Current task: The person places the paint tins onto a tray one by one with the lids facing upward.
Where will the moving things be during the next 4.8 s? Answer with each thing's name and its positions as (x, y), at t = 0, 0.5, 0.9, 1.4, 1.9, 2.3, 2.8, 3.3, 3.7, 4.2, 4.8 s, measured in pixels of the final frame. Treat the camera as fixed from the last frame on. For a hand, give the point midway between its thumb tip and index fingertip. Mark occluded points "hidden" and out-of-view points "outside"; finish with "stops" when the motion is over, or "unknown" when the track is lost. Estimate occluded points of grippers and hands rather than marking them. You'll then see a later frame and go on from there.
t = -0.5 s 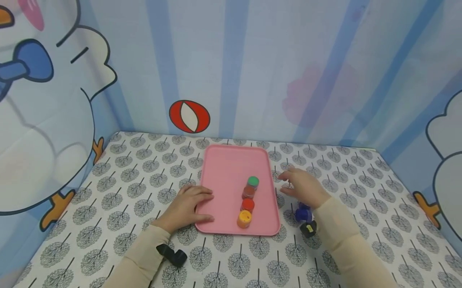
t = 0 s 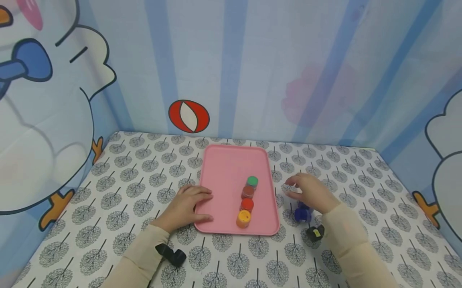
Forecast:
right hand: (282, 186) (291, 189) (296, 193) (301, 199) (302, 203) (302, 202) (302, 201) (301, 199) (301, 198) (301, 195) (300, 192)

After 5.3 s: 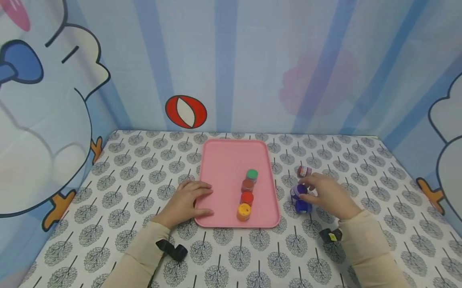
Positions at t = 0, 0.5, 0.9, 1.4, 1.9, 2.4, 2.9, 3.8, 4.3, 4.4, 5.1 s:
purple paint tin: (299, 191) (292, 194) (281, 202) (273, 209) (269, 213) stops
right hand: (293, 186) (288, 189) (276, 197) (269, 203) (265, 207) (263, 208) (268, 202) (284, 194) (290, 197) (291, 198) (297, 201)

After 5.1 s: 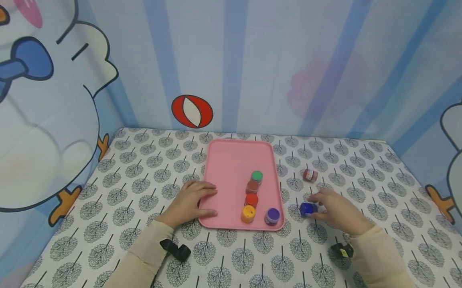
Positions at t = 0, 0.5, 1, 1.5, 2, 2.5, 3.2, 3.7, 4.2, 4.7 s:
blue paint tin: (308, 209) (309, 209) (308, 209) (306, 207) (305, 203) (301, 200) (290, 198) (283, 197) (277, 199) (274, 200)
right hand: (302, 204) (302, 206) (301, 206) (300, 203) (299, 199) (294, 195) (284, 193) (277, 194) (271, 195) (267, 195)

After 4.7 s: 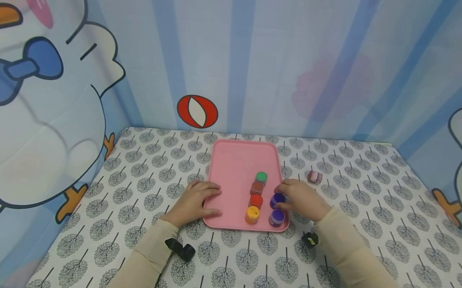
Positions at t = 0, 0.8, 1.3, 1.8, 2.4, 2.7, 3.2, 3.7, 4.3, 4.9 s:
right hand: (272, 196) (272, 196) (277, 190) (283, 182) (297, 175) (302, 176) (308, 172) (309, 173) (310, 175) (307, 179)

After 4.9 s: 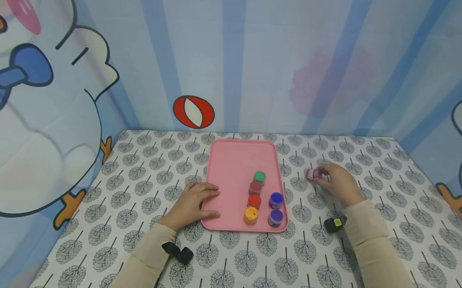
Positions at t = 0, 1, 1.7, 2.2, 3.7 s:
dark red paint tin: (314, 174) (309, 173) (299, 175) (289, 179) (275, 185)
right hand: (306, 177) (303, 172) (293, 172) (283, 176) (269, 181)

